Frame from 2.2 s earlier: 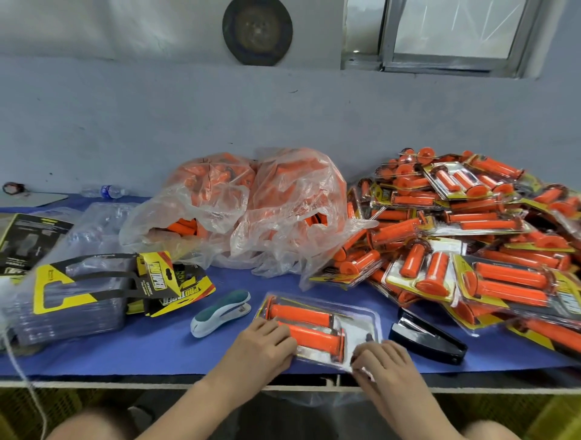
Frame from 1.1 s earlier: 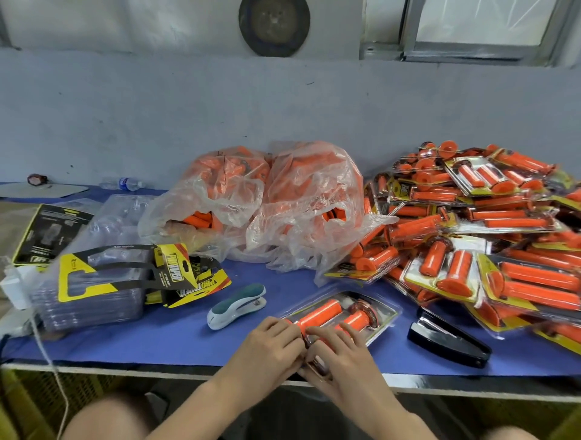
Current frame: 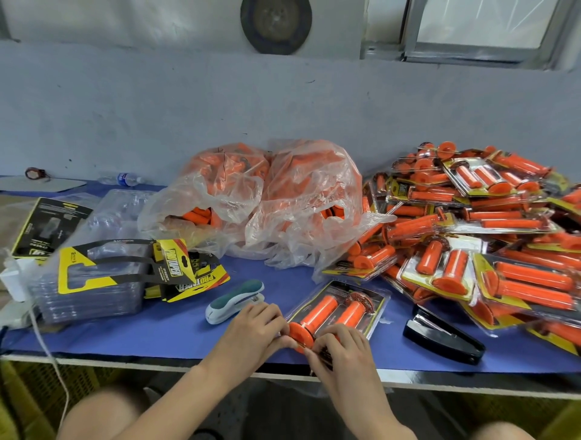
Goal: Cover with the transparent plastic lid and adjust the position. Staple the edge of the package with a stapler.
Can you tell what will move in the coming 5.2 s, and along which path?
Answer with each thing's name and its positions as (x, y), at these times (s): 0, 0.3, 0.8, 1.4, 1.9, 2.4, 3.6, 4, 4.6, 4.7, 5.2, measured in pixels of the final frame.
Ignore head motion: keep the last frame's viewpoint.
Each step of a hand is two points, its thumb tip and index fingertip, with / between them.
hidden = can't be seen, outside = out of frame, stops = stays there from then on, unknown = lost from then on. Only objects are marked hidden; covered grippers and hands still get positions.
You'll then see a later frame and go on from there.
blister package of two orange grips: (335, 320) (335, 321) (333, 321) (337, 319) (335, 329) (349, 330) (314, 295) stops
white and teal stapler: (235, 301) (235, 301) (235, 301) (235, 301) (235, 301) (235, 301) (245, 290) (266, 303) (308, 331) (314, 326) (311, 334)
left hand: (297, 341)/(284, 336) (285, 344)/(280, 335) (294, 349)/(294, 342) (296, 350)/(293, 342) (311, 374)/(307, 368) (337, 367)/(339, 359) (255, 295)/(242, 290) unknown
right hand: (303, 361)/(312, 356) (304, 374)/(312, 360) (307, 371)/(309, 357) (304, 369)/(309, 355) (314, 379)/(320, 365) (338, 391)/(344, 366) (336, 330)/(334, 326) (333, 330)/(336, 329) (332, 328)/(340, 329) (328, 334)/(340, 330) (323, 335)/(336, 326)

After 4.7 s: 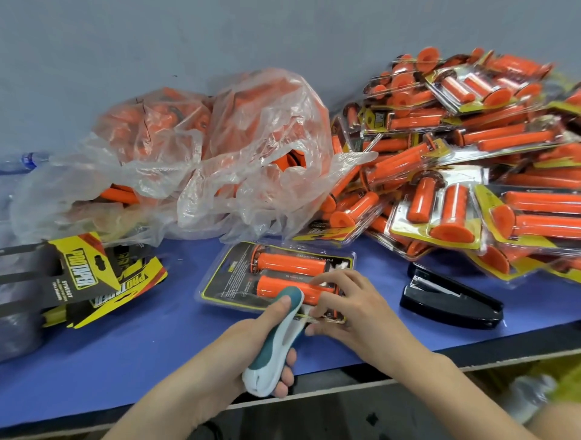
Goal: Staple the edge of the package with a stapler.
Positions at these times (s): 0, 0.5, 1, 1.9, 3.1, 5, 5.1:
blister package of two orange grips: (277, 279) (280, 278) (278, 277) (250, 267) (268, 252) (241, 284) (244, 283)
white and teal stapler: (275, 342) (276, 346) (272, 346) (154, 299) (130, 317) stops
left hand: (301, 301)/(306, 350) (298, 298)/(306, 345) (294, 300)/(300, 338) (151, 259)/(158, 274) (211, 277)/(200, 277) unknown
right hand: (305, 328)/(320, 318) (298, 331)/(315, 314) (302, 329)/(289, 293) (289, 275)/(290, 280) (326, 299)/(309, 289) (287, 316)/(277, 329) (293, 318)/(281, 327)

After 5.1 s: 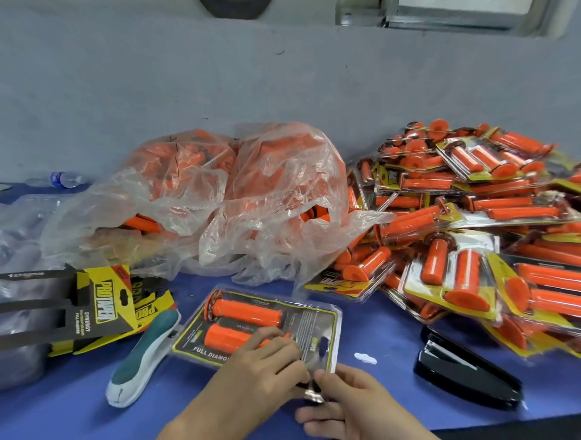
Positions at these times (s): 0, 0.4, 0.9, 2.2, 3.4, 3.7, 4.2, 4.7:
blister package of two orange grips: (260, 332) (276, 324) (275, 325) (273, 329) (263, 332) (272, 332) (260, 332) (276, 415)
white and teal stapler: (143, 357) (143, 357) (159, 343) (274, 403) (128, 385) (113, 376) stops
left hand: (306, 388)/(293, 389) (283, 368)/(281, 370) (167, 346)/(149, 344) (296, 354)/(295, 404) (165, 360)/(117, 387) (220, 401)/(217, 350) (189, 307)/(215, 337) (211, 300)/(221, 328)
right hand: (306, 377)/(294, 384) (296, 372)/(287, 370) (294, 370)/(288, 365) (313, 350)/(298, 372) (285, 360)/(286, 357) (281, 354)/(285, 353) (337, 313)/(308, 329) (343, 364)/(298, 386)

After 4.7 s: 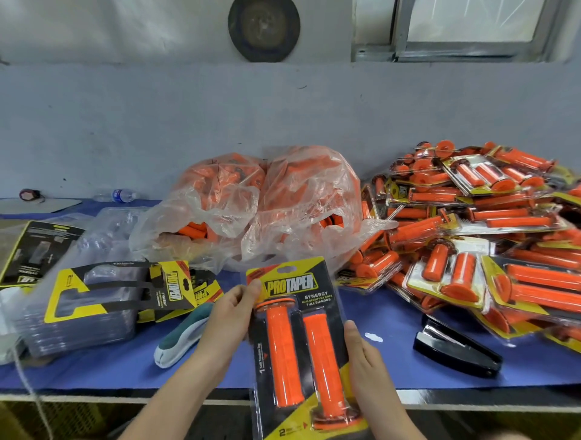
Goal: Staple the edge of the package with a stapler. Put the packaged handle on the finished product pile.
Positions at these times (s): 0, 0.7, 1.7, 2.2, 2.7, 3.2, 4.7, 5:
blister package of two orange grips: (304, 349) (311, 324) (382, 272) (508, 106) (496, 143) hidden hidden hidden
black and yellow insert card: (121, 289) (121, 289) (121, 289) (121, 289) (121, 289) (136, 288) (214, 317) (221, 320)
left hand: (259, 278)/(263, 301) (269, 303)/(286, 318) (351, 310)/(348, 310) (476, 117)/(468, 123) (372, 213)/(375, 209) (126, 268)/(127, 260) (156, 291)/(159, 260) (101, 305)/(109, 287)
right hand: (351, 323)/(319, 342) (344, 332)/(336, 352) (435, 295)/(411, 286) (520, 300)/(503, 294) (388, 305)/(385, 296) (236, 308)/(229, 305) (266, 299)/(262, 295) (278, 299)/(284, 284)

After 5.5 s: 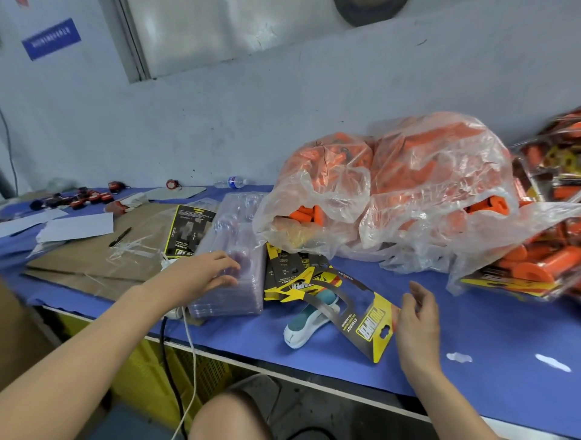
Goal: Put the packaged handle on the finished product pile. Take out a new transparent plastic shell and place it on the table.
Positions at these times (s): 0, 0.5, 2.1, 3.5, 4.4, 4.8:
black and yellow insert card: (338, 309) (339, 310) (354, 310) (341, 295) (335, 293) (338, 238)
clear plastic clamshell: (234, 239) (235, 239) (370, 25) (579, 338) (547, 353) (565, 351)
left hand: (236, 279)/(242, 267) (238, 275)/(246, 262) (222, 51)/(256, 70) (407, 317)/(372, 283) (350, 300)/(342, 300) (309, 225)/(313, 227)
right hand: (410, 295)/(410, 280) (411, 295)/(409, 281) (518, 158)/(449, 155) (578, 342)/(557, 364) (472, 339)/(465, 325) (469, 311)/(454, 289)

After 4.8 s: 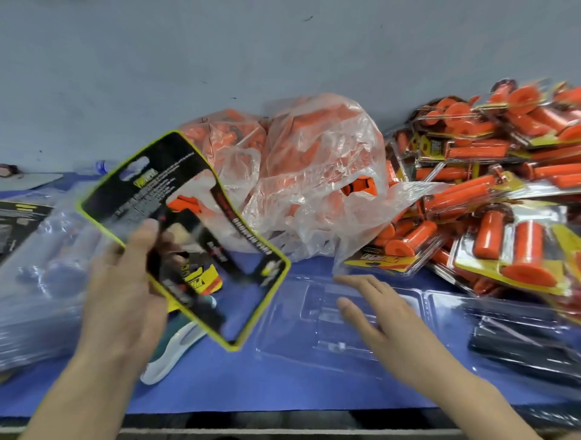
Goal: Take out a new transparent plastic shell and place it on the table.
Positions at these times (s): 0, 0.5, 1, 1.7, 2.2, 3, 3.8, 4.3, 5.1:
black and yellow insert card: (184, 238) (330, 277) (386, 279) (385, 291) (427, 289) (409, 288) (412, 311) (364, 326) (337, 338)
clear plastic clamshell: (420, 331) (427, 344) (429, 345) (441, 347) (454, 347) (454, 352) (444, 370) (426, 348) (421, 347)
left hand: (149, 222)/(154, 225) (290, 288)/(294, 283) (299, 320)/(282, 286) (319, 304)/(274, 274) (327, 302)/(293, 310) (334, 308)/(301, 302) (308, 309)/(274, 316) (276, 295)/(259, 321) (285, 308)/(274, 302)
right hand: (341, 304)/(330, 279) (422, 244)/(380, 260) (461, 260)/(455, 246) (457, 273)/(455, 258) (518, 286)/(523, 272) (490, 286)/(488, 272) (485, 308)/(486, 286) (426, 329)/(408, 321) (403, 334)/(385, 323)

